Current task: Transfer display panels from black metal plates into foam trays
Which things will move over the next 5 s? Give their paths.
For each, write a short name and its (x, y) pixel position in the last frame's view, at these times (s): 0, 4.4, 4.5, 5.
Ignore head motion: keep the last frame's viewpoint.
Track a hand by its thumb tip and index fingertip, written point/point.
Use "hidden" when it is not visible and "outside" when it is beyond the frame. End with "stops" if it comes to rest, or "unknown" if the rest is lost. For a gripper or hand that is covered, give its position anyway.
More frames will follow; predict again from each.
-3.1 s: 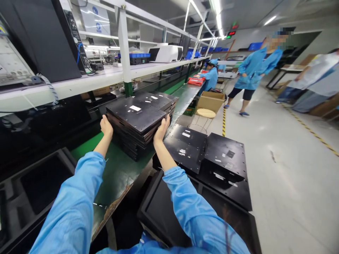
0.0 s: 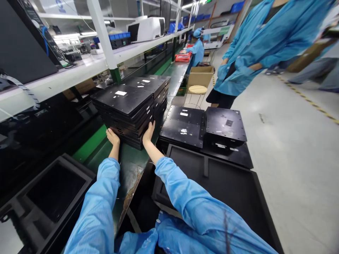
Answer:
black metal plate case with white labels: hidden outside outside (96, 250)
small metal pry tool: hidden (126, 202) (135, 200) (141, 217)
right hand: (152, 123)/(154, 120) (126, 213)/(126, 216) (135, 207)/(133, 212) (141, 231)/(138, 230)

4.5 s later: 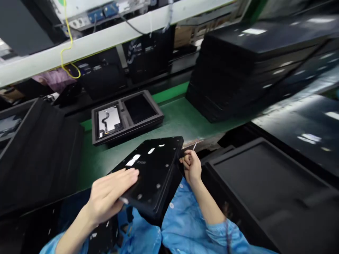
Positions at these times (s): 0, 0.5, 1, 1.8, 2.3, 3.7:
black metal plate case with white labels: (148, 173) (147, 153) (148, 151) stops
small metal pry tool: (194, 148) (186, 163) (168, 170) (172, 164) (173, 160) hidden
left hand: (120, 191)/(134, 179) (119, 156)/(128, 149) (151, 137)/(148, 132) (151, 138)/(148, 132) (155, 163)/(157, 153) (155, 164)/(157, 160)
right hand: (191, 152)/(185, 155) (183, 170)/(178, 169) (171, 175)/(167, 175) (174, 167)/(171, 168) (176, 163)/(177, 165) (229, 144)/(238, 138)

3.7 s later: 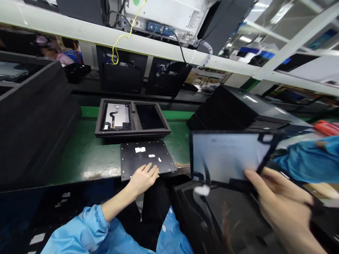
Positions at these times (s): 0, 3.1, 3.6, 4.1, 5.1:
black metal plate case with barcode label: hidden (26, 252) (31, 248) (44, 249) (151, 185)
display panel with flex cable: (230, 161) (150, 117) stops
small metal pry tool: hidden hidden (150, 196) (137, 208) hidden
left hand: (156, 174)/(158, 170) (99, 202)/(107, 200) (64, 240)/(39, 244) (71, 251)/(59, 242) unknown

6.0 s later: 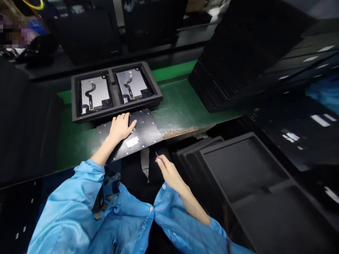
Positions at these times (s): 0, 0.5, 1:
small metal pry tool: (157, 155) (153, 149) (155, 148)
right hand: (160, 159)/(157, 162) (155, 152)/(150, 157) (156, 151)/(152, 154)

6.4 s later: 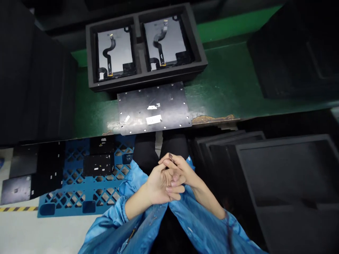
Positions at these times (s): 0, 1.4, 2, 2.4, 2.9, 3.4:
small metal pry tool: (171, 157) (174, 132) (179, 130) (177, 130) (184, 125) (184, 123)
left hand: (173, 161)/(171, 181) (160, 103)/(158, 97) (163, 93)/(157, 82) (162, 93)/(156, 82) (156, 130)/(163, 106) (142, 114)/(162, 101)
right hand: (164, 160)/(159, 164) (178, 136)/(168, 139) (182, 134)/(173, 136) (180, 133)/(171, 134) (187, 130)/(184, 131) (187, 129)/(186, 127)

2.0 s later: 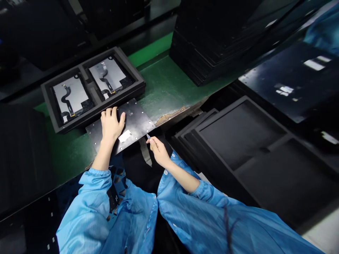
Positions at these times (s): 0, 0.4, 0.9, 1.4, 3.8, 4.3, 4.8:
black metal plate case with barcode label: (122, 127) (122, 127) (122, 127) (118, 131) (113, 135) stops
display panel with flex cable: hidden hidden hidden hidden (124, 167) (117, 172) (108, 179)
black two-compartment foam tray: (265, 154) (265, 154) (265, 154) (265, 154) hidden (76, 69) (71, 95)
small metal pry tool: (149, 137) (147, 138) (149, 132) (149, 130) hidden (83, 120) (110, 134)
left hand: (124, 114)/(117, 107) (123, 114)/(117, 108) (131, 145)/(128, 124) (106, 139)/(119, 123) (106, 177)/(117, 175) unknown
right hand: (151, 140)/(147, 144) (150, 139)/(146, 143) (152, 135)/(152, 137) (151, 134)/(153, 132) unknown

